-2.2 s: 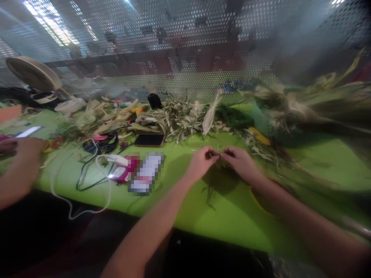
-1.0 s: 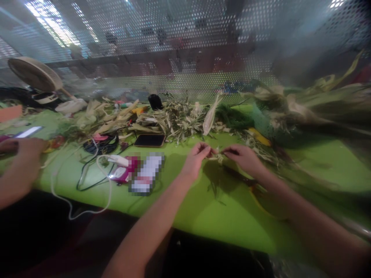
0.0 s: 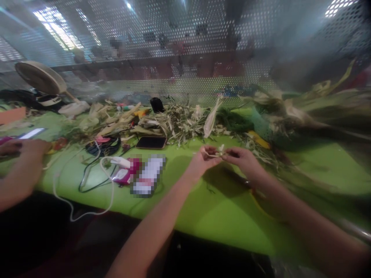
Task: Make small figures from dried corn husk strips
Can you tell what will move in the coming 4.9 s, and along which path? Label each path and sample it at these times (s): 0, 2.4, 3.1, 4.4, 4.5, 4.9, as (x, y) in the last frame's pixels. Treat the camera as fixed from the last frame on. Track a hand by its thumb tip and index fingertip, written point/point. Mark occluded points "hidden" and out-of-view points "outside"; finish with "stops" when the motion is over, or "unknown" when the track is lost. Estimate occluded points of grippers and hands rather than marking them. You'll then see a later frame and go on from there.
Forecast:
small knotted corn husk figure: (220, 154) (212, 150) (213, 150) (210, 148) stops
yellow-handled scissors: (249, 187) hidden (250, 153) (241, 154) (244, 154) (237, 169)
left hand: (220, 158)/(215, 150) (211, 151)/(213, 151) (210, 152)/(212, 151) (208, 151)/(209, 148) stops

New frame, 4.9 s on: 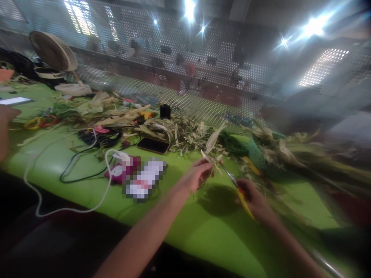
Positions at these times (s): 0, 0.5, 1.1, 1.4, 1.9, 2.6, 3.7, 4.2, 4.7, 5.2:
small knotted corn husk figure: (215, 163) (215, 163) (217, 164) (217, 165) (215, 164) (215, 165) (217, 167) (217, 166) (215, 167) (224, 173)
yellow-handled scissors: (238, 188) (237, 188) (238, 184) (240, 185) (241, 183) (241, 182) (241, 184) (242, 185) (248, 182) (244, 170)
left hand: (214, 164)/(215, 162) (214, 164)/(215, 162) (216, 168)/(217, 165) (217, 169)/(217, 166) (213, 165)/(213, 163) (214, 168)/(214, 166) (219, 171)/(219, 169) (219, 170)/(218, 168) (214, 167)/(213, 159) (221, 174)/(223, 173)
right hand: (235, 199)/(235, 183) (235, 199)/(234, 184) (238, 194)/(237, 180) (242, 193)/(239, 183) (245, 194)/(244, 183) (245, 192)/(244, 181) (244, 193)/(242, 183) (246, 194)/(243, 184) (243, 188)/(245, 179) (233, 173)/(237, 162)

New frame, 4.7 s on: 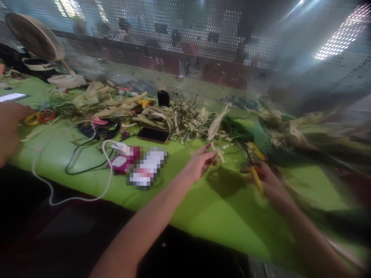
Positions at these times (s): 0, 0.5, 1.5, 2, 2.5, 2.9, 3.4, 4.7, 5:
small knotted corn husk figure: (217, 154) (226, 159) (223, 157) (222, 157) (224, 158) (223, 158) (223, 158) (217, 162) (222, 170)
yellow-handled scissors: (252, 168) (248, 155) (254, 158) (246, 173) (247, 175) (246, 175) (246, 175) (252, 168) (233, 166)
left hand: (216, 153)/(215, 145) (223, 161)/(226, 159) (224, 159)/(221, 159) (221, 158)/(219, 158) (223, 161)/(220, 160) (223, 160)/(220, 159) (223, 160)/(220, 159) (220, 164)/(220, 162) (226, 176)/(224, 166)
right hand: (246, 174)/(248, 165) (236, 159)/(240, 148) (245, 161)/(243, 153) (245, 182)/(237, 174) (244, 183)/(236, 175) (243, 183)/(236, 176) (242, 182)/(238, 180) (244, 174)/(243, 164) (224, 172)/(226, 161)

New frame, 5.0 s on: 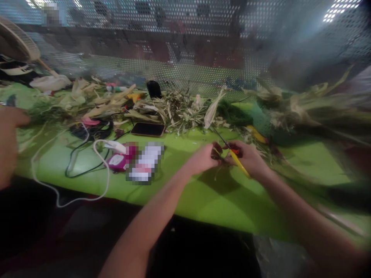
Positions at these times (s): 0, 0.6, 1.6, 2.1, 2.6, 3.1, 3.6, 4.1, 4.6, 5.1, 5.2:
small knotted corn husk figure: (220, 157) (232, 148) (204, 131) (205, 132) (204, 131) (203, 131) (208, 138) (215, 144) (214, 139) stops
yellow-handled scissors: (231, 152) (253, 144) (236, 155) (237, 155) (237, 155) (239, 154) (239, 155) stops
left hand: (225, 163)/(222, 153) (233, 157)/(230, 149) (205, 133)/(204, 136) (206, 134)/(205, 136) (206, 134)/(205, 136) (202, 132)/(201, 135) (209, 138)/(208, 141) (212, 146)/(215, 147) (214, 141)/(214, 141) stops
right hand: (222, 159)/(224, 148) (238, 148)/(245, 142) (231, 160)/(230, 157) (231, 160)/(229, 158) (230, 160)/(230, 159) (232, 158)/(233, 158) (238, 162)/(229, 156) (236, 166)/(226, 160) (233, 163)/(226, 158) stops

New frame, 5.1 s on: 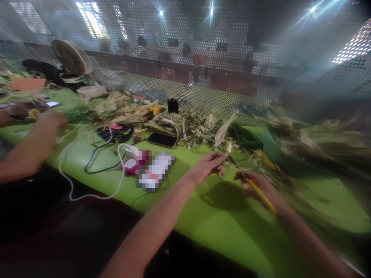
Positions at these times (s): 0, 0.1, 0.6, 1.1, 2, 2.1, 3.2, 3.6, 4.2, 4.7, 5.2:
small knotted corn husk figure: (225, 157) (225, 157) (225, 156) (221, 156) (229, 164) (229, 166) (232, 165) stops
yellow-handled scissors: (246, 178) (246, 179) (245, 179) (243, 180) (244, 187) stops
left hand: (225, 159)/(224, 160) (225, 159)/(224, 160) (225, 160)/(223, 160) (220, 156)/(219, 155) (228, 162)/(224, 163) (229, 164)/(225, 166) (231, 170)/(227, 167) (233, 169)/(229, 171) (231, 165)/(228, 165) (233, 169)/(230, 170) (231, 169)/(229, 169)
right hand: (240, 184)/(235, 182) (239, 185)/(235, 182) (238, 184)/(236, 184) (241, 183)/(241, 179) (231, 162)/(229, 162) (231, 165)/(228, 163) (236, 163)/(238, 167) (238, 163)/(240, 166) (238, 162)/(238, 167) (238, 162)/(240, 163) (238, 163)/(240, 164)

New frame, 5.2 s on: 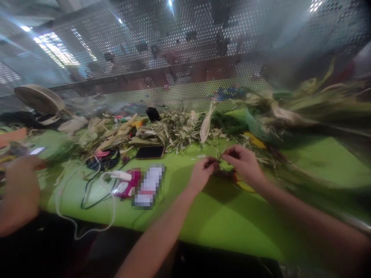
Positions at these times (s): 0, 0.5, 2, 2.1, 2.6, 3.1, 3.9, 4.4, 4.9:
right hand: (221, 156)/(225, 156) (224, 154)/(229, 151) (221, 160)/(221, 161) (221, 161)/(220, 163) (221, 156)/(222, 156) (219, 162)/(216, 161) (222, 154)/(223, 156) (219, 159)/(220, 160) (219, 160)/(219, 160)

